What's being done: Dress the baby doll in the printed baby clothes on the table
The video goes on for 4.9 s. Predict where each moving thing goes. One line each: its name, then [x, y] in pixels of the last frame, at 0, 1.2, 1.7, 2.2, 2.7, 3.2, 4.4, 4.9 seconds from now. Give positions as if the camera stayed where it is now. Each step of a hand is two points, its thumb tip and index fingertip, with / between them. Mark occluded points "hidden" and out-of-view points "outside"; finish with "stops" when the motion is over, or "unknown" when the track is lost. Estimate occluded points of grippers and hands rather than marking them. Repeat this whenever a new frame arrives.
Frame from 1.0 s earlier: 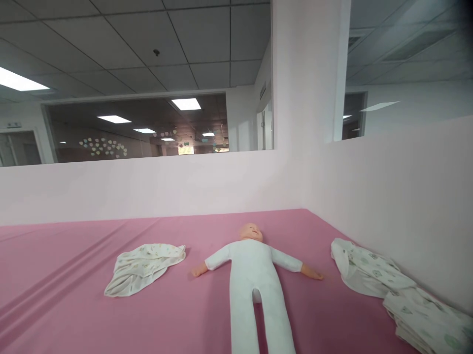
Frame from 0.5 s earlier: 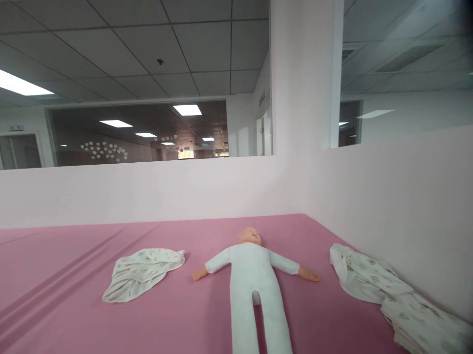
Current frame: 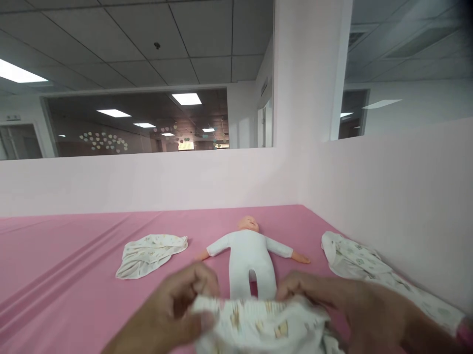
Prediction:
white baby pants with yellow print: [262, 329] [246, 279] [249, 256] [244, 261] [260, 251] [267, 301] hidden hidden
left hand: [214, 301]/[207, 294] [195, 200]/[191, 199] [221, 195]/[213, 198] [227, 163]/[223, 156] [249, 173]/[239, 166] [243, 182]/[232, 160] unknown
right hand: outside/[273, 298] [266, 198]/[263, 204] [270, 189]/[266, 191] [275, 169]/[276, 165] [268, 178]/[274, 176] [254, 205]/[246, 193] [311, 250]/[308, 245] [329, 246]/[337, 248]

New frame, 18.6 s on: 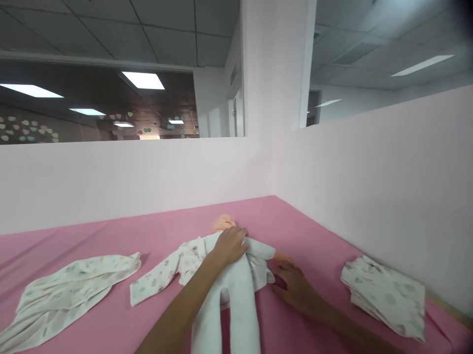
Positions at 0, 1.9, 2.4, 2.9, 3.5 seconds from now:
white baby shirt with green print: [194, 262] [259, 269] hidden hidden [251, 276]
baby doll with white cloth body: [228, 270] [217, 270] [219, 275] [218, 277] [214, 277]
left hand: [243, 246]/[245, 241] [243, 252]/[242, 245] [246, 259]/[246, 249] [272, 253]/[267, 247] [261, 246]/[257, 246]

